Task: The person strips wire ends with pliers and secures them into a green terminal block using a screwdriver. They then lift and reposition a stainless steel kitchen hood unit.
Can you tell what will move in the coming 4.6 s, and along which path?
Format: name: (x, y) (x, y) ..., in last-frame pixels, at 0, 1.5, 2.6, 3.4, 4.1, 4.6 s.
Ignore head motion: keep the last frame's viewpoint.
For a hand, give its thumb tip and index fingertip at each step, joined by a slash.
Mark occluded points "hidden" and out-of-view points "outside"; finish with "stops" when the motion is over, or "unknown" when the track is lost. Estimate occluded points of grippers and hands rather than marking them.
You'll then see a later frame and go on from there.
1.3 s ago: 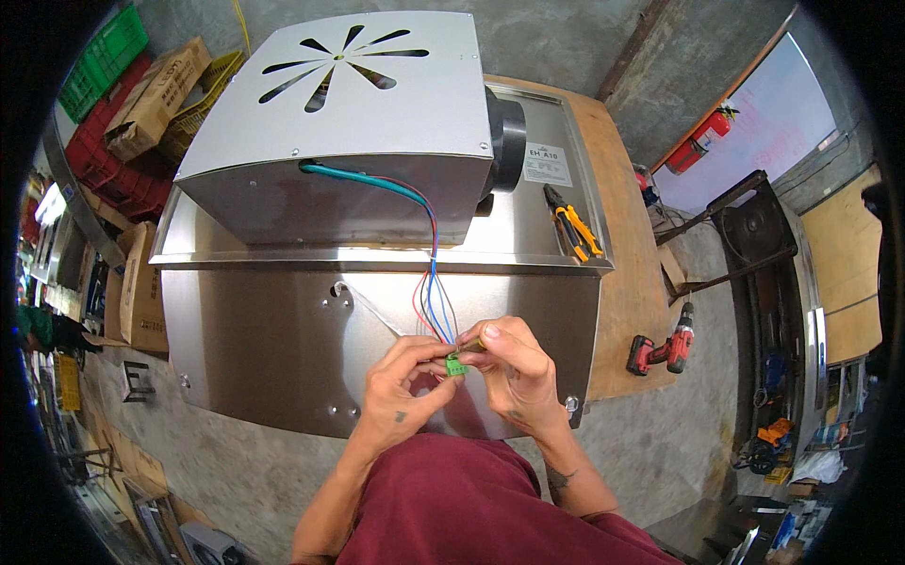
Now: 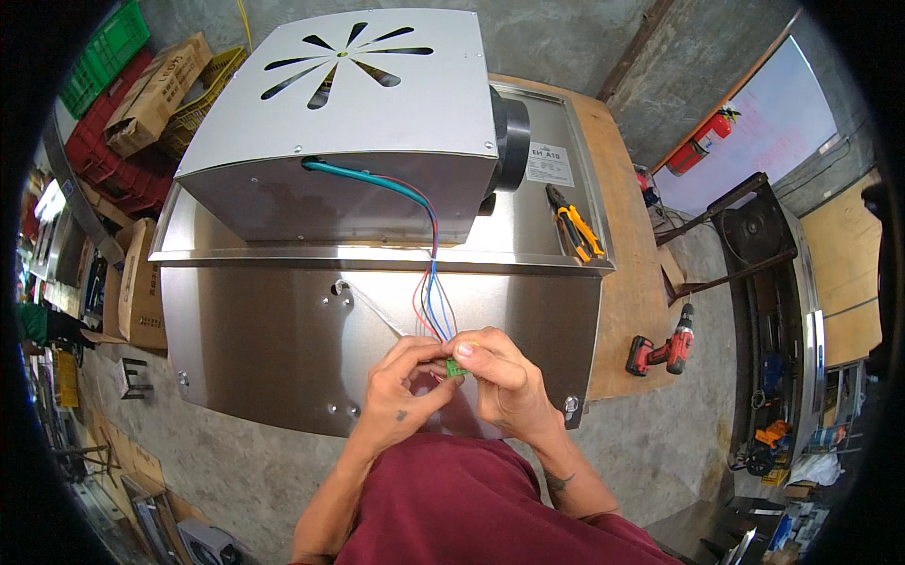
green terminal block: (454, 367) (455, 369) (454, 375) (447, 364) (451, 374) (441, 380)
bundle of coloured wires: (433, 275) (433, 275) (435, 282) (420, 274) (411, 289) (402, 293)
small yellow-handled screwdriver: hidden (477, 348) (485, 364) (596, 301) (623, 256) hidden
yellow and black pliers: (573, 223) (573, 223) (573, 223) (573, 223) (573, 223) (634, 235)
left hand: (455, 381)/(453, 349) (457, 383)/(455, 352) (439, 362)/(420, 350) (433, 346)/(426, 330) (429, 347)/(429, 337) (418, 352)/(417, 342)
right hand: (468, 360)/(463, 343) (464, 357)/(491, 337) (455, 377)/(483, 330) (585, 320)/(594, 298) (611, 266)/(624, 258) (614, 246)/(634, 248)

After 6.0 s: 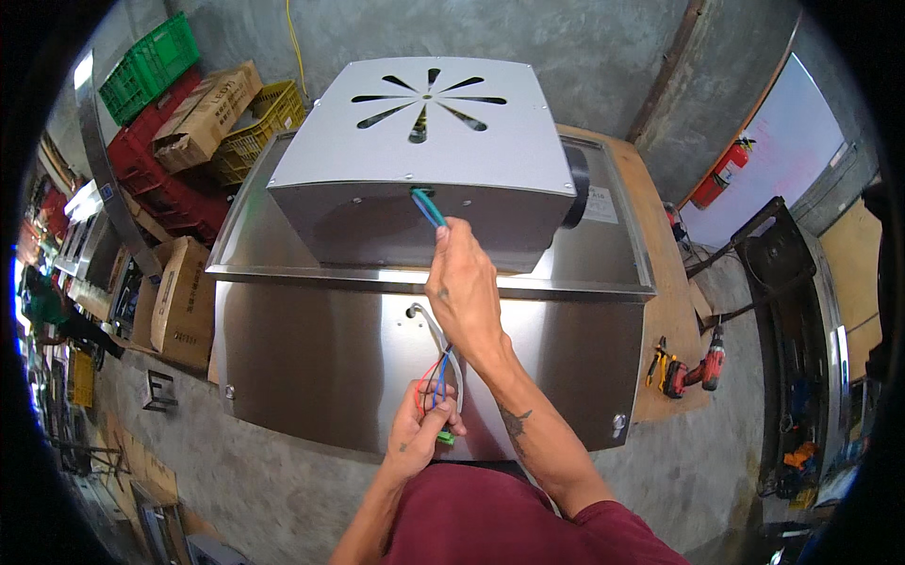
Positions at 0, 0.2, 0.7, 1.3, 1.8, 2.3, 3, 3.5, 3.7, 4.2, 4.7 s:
green terminal block: (445, 438) (402, 427) hidden hidden hidden hidden hidden (420, 225) (424, 202) (421, 197) hidden
bundle of coloured wires: (444, 360) (416, 337) (435, 343) (413, 293) (418, 264) (418, 250) (430, 198) (427, 200) hidden hidden hidden
left hand: (445, 397)/(449, 387) (395, 373)/(416, 368) (434, 286)/(440, 280) (429, 201)/(445, 226) (435, 195)/(445, 220) (431, 202)/(444, 215) (405, 220)/(411, 216) (422, 240)/(418, 226) (429, 215)/(421, 203) (426, 207)/(409, 205) (414, 196)/(407, 209)
right hand: (443, 230)/(446, 229) (436, 212)/(444, 214) (429, 186)/(442, 196) (435, 236)/(452, 237) (409, 280)/(426, 279) (404, 265)/(422, 262) (420, 198)/(442, 202) (443, 209)/(454, 209) (438, 221)/(443, 218) (439, 216)/(438, 205) (427, 235)/(432, 236)

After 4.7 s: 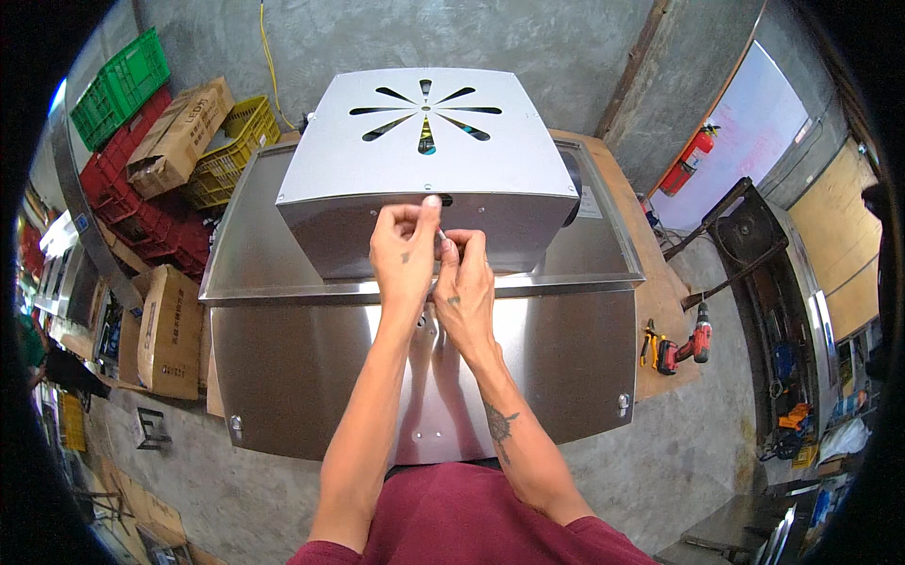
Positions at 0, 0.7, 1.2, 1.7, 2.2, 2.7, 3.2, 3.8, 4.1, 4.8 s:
stainless steel range hood: (423, 275) (423, 275) (423, 275) (415, 273) (412, 246) (418, 288) (457, 316) (461, 228) (416, 151) (405, 142)
left hand: (432, 207)/(423, 219) (428, 259)/(426, 247) (294, 437)/(304, 438) (311, 454)/(337, 443) (211, 427)/(229, 387) (251, 513)/(260, 463) (204, 533)/(206, 495) unknown
right hand: (447, 243)/(449, 244) (468, 292)/(475, 274) (556, 453)/(546, 449) (562, 424)/(545, 417) (619, 392)/(605, 373) (645, 410)/(634, 392) (627, 455)/(615, 429) (775, 400)/(776, 368) (794, 155)/(772, 103) (698, 34)/(675, 11)

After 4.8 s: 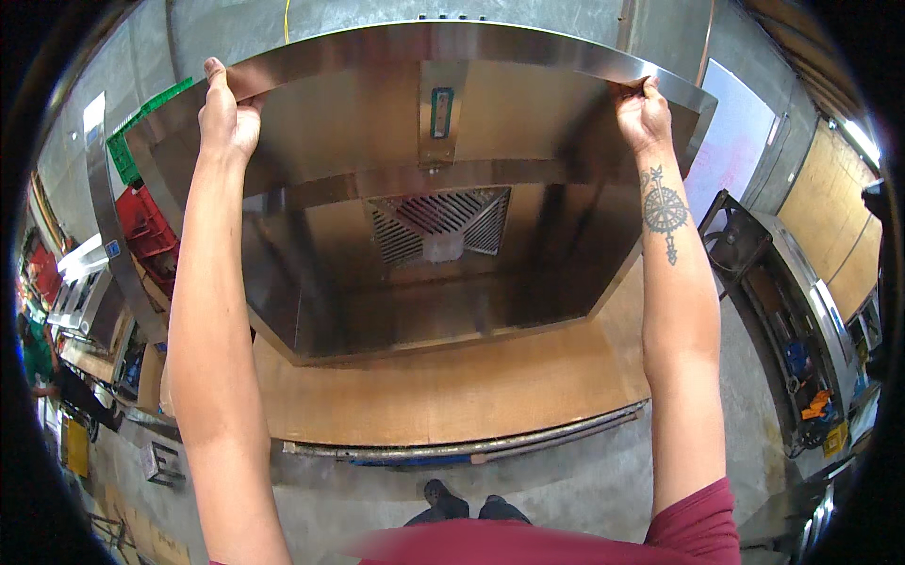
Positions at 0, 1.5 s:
stainless steel range hood: (431, 198) (396, 194)
left hand: (211, 61)/(237, 64) (417, 348)/(414, 356)
right hand: (658, 74)/(639, 59) (546, 24)/(539, 16)

